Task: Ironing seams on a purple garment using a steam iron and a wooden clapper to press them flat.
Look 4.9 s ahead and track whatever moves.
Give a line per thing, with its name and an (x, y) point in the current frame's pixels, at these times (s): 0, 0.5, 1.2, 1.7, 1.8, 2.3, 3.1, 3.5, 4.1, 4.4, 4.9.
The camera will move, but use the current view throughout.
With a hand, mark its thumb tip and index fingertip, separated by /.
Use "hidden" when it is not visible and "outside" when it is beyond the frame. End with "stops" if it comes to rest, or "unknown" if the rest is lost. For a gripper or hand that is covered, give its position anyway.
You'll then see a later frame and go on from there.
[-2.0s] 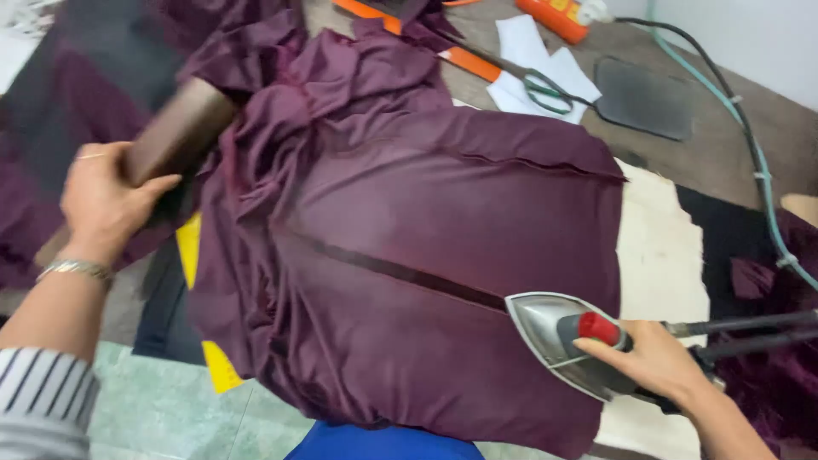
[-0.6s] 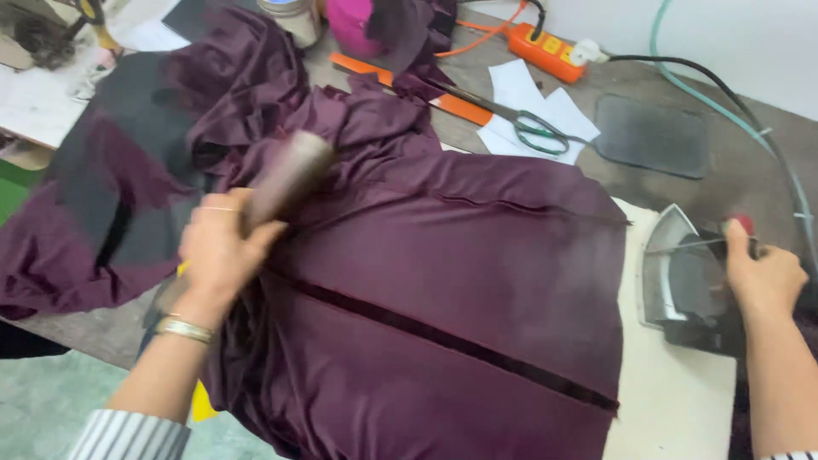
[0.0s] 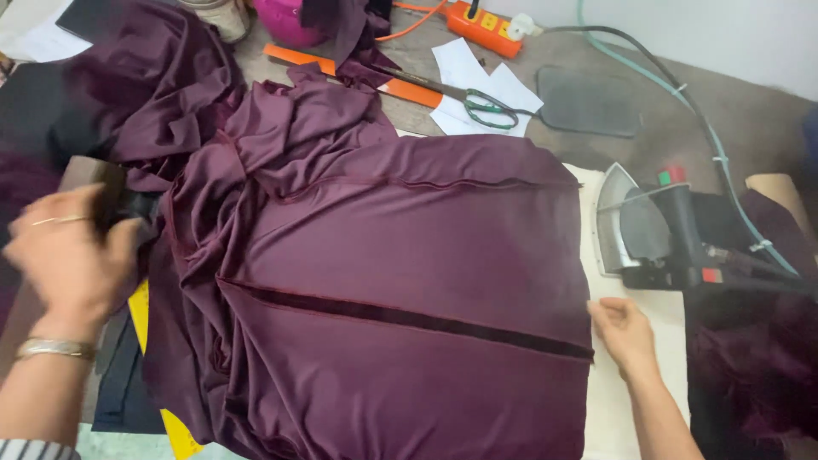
wooden clapper: (64, 249) (84, 227) (84, 227) (84, 227) hidden hidden hidden hidden hidden hidden hidden
purple garment: (377, 287) (376, 290) (372, 289) (369, 299) (372, 293) (370, 269) (377, 264) stops
left hand: (135, 224)/(103, 193) (256, 269)/(249, 267) (205, 382)/(200, 383) (299, 181)/(302, 152) (307, 194)/(301, 152) (263, 123)/(251, 115) (278, 121)/(251, 99) (270, 295)/(283, 246) (223, 291)/(228, 288) (289, 173)/(266, 155) (251, 143)/(242, 133)
right hand: (591, 304)/(599, 304) (583, 306)/(591, 319) (587, 440)/(590, 446) (528, 185)/(534, 185) (492, 192)/(506, 180) (537, 143)/(554, 136) (583, 129)/(603, 107) (604, 313)/(605, 320) (582, 292)/(591, 300) (547, 208)/(551, 193) (542, 177)/(547, 168)

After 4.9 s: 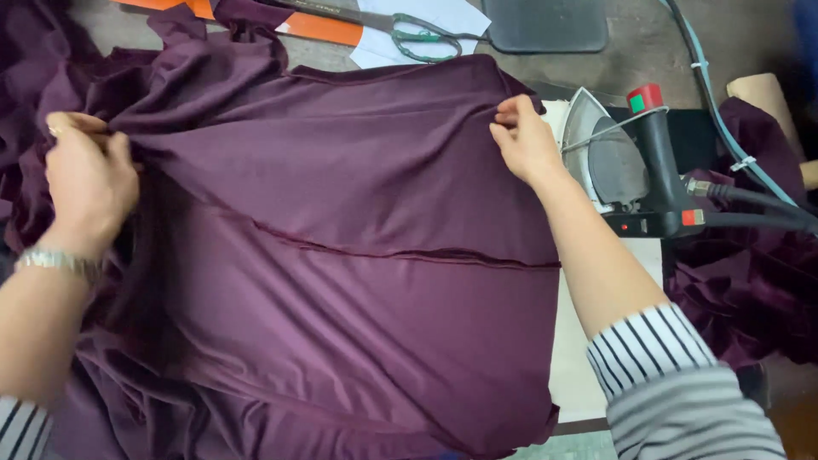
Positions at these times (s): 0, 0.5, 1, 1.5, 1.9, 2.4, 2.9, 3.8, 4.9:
steam iron: (629, 166) (629, 166) (629, 166) (629, 166) (629, 166) (617, 155) (626, 262) (568, 302) (314, 273)
purple garment: (320, 249) (312, 256) (304, 253) (306, 262) stops
left hand: (113, 140)/(95, 129) (190, 358)/(205, 319) (151, 372)/(174, 359) (325, 302)/(331, 261) (375, 300)/(376, 256) (399, 303)/(391, 260) (390, 298)/(385, 257) (354, 288)/(348, 247) (230, 273)/(224, 245)
right hand: (494, 127)/(500, 114) (534, 334)/(547, 335) (552, 339)/(564, 350) (502, 297)/(508, 265) (555, 299)/(572, 272) (625, 124)/(613, 145) (633, 229)/(677, 276) (558, 295)/(584, 314) (276, 264)/(339, 262)

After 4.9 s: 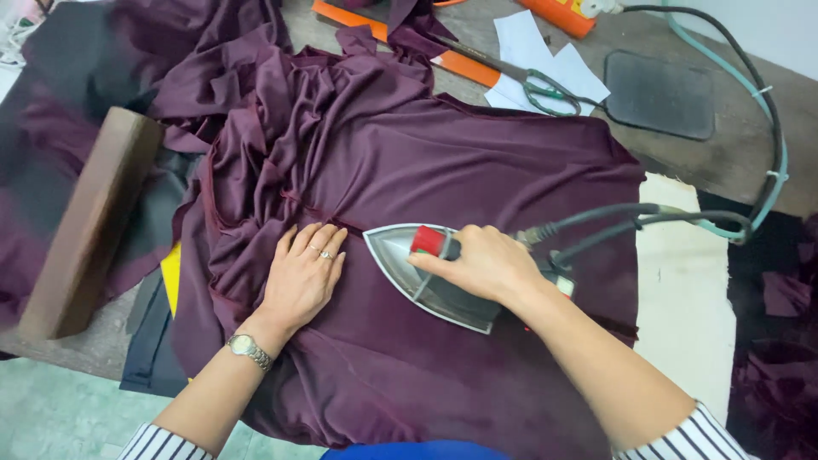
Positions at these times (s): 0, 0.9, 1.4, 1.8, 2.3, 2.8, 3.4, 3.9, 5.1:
steam iron: (441, 275) (690, 371) (704, 265) (703, 253) (729, 258) (729, 258) (729, 258) (729, 258) (714, 132)
wooden clapper: (92, 224) (168, 155) (554, 314) (227, 183) (71, 237) (60, 255) (60, 255) hidden hidden
purple garment: (403, 268) (403, 268) (403, 268) (403, 268) (403, 268) (410, 266) (427, 307) (471, 333) (416, 309)
left hand: (342, 257)/(344, 231) (174, 200)/(142, 170) (528, 329)/(548, 295) (236, 217)/(200, 180) (95, 258)/(42, 238) (391, 394)/(392, 351) outside (485, 260)/(481, 260) (269, 185)/(264, 149)
right hand: (413, 258)/(456, 272) (697, 329)/(735, 385) (728, 216)/(730, 243) (745, 197)/(730, 238) (606, 226)/(612, 216) (577, 222)/(580, 228) (732, 361)/(731, 365) (761, 262)/(793, 246) (711, 186)/(715, 179)

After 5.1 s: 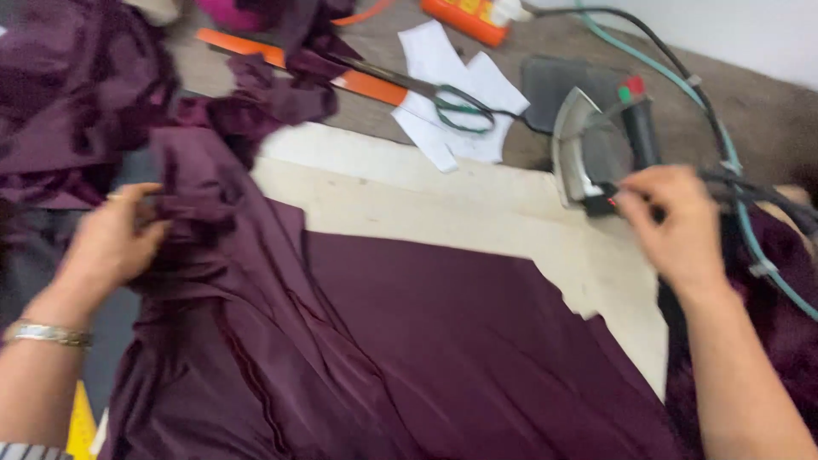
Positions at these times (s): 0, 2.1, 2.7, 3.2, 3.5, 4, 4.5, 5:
steam iron: (603, 147) (626, 166) stops
purple garment: (351, 339) (401, 304) (385, 313) (389, 312) (385, 323) (386, 324) (405, 320) (402, 323)
right hand: (620, 197)/(624, 190) outside (695, 270)/(728, 253) (635, 456)/outside (678, 453)/outside (709, 409)/(730, 403) (642, 272)/(654, 260) (690, 261)/(698, 256)

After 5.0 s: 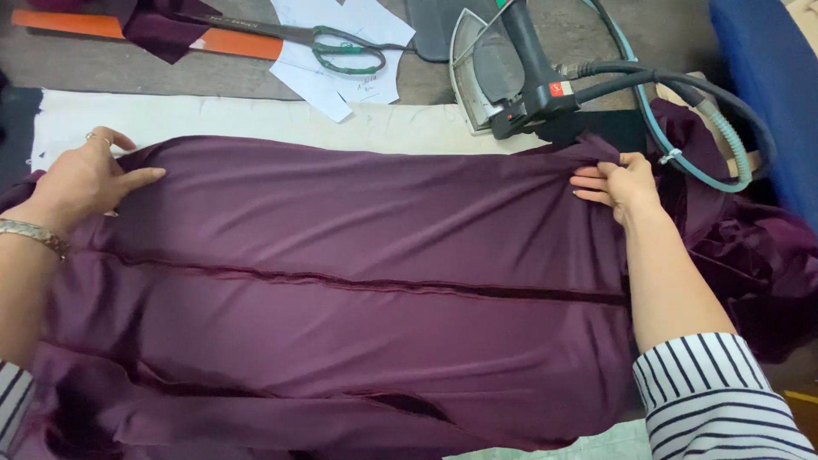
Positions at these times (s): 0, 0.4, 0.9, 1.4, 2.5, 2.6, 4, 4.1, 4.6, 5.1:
steam iron: (509, 74) (509, 74) (509, 74) (509, 74) (509, 74) (509, 74) (510, 250) (503, 281) (500, 301) (391, 294)
purple garment: (345, 294) (343, 297) (342, 292) (324, 281) stops
left hand: (160, 174)/(124, 158) (125, 157)/(121, 157) (78, 135)/(75, 131) (216, 230)/(198, 188) (367, 327)/(367, 284) (321, 319)/(317, 277) (233, 305)/(222, 265) (232, 304)/(222, 265) (224, 297)/(214, 264) (187, 286)/(173, 256)
right hand: (603, 167)/(609, 160) (611, 169)/(625, 157) (620, 166)/(633, 155) (531, 229)/(553, 198) (533, 280)/(551, 247) (553, 262)/(571, 228) (524, 232)/(537, 245) (515, 270)/(522, 273) (494, 306)/(512, 301) (360, 297)/(409, 295)

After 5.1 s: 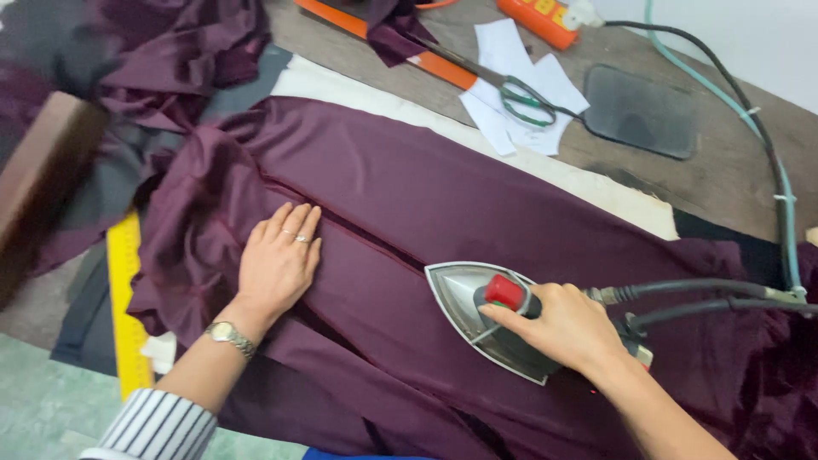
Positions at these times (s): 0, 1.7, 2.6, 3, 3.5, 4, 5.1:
steam iron: (498, 319) (690, 336) (658, 148) stops
wooden clapper: (38, 185) (172, 125) (516, 329) (446, 153) (408, 92) stops
purple garment: (403, 287) (403, 287) (403, 287) (403, 287) (403, 287) (403, 287) (452, 310)
left hand: (317, 241)/(318, 212) (212, 204)/(205, 173) (502, 347)/(519, 316) (444, 182)/(456, 146) (403, 113)/(421, 83) (371, 280)/(371, 262) (273, 109)/(271, 99)
right hand: (480, 309)/(518, 327) (702, 287)/(749, 330) (699, 113)/(709, 111) (678, 265)/(666, 266) (581, 241)/(578, 219) (612, 250)/(615, 227) (813, 399)/outside

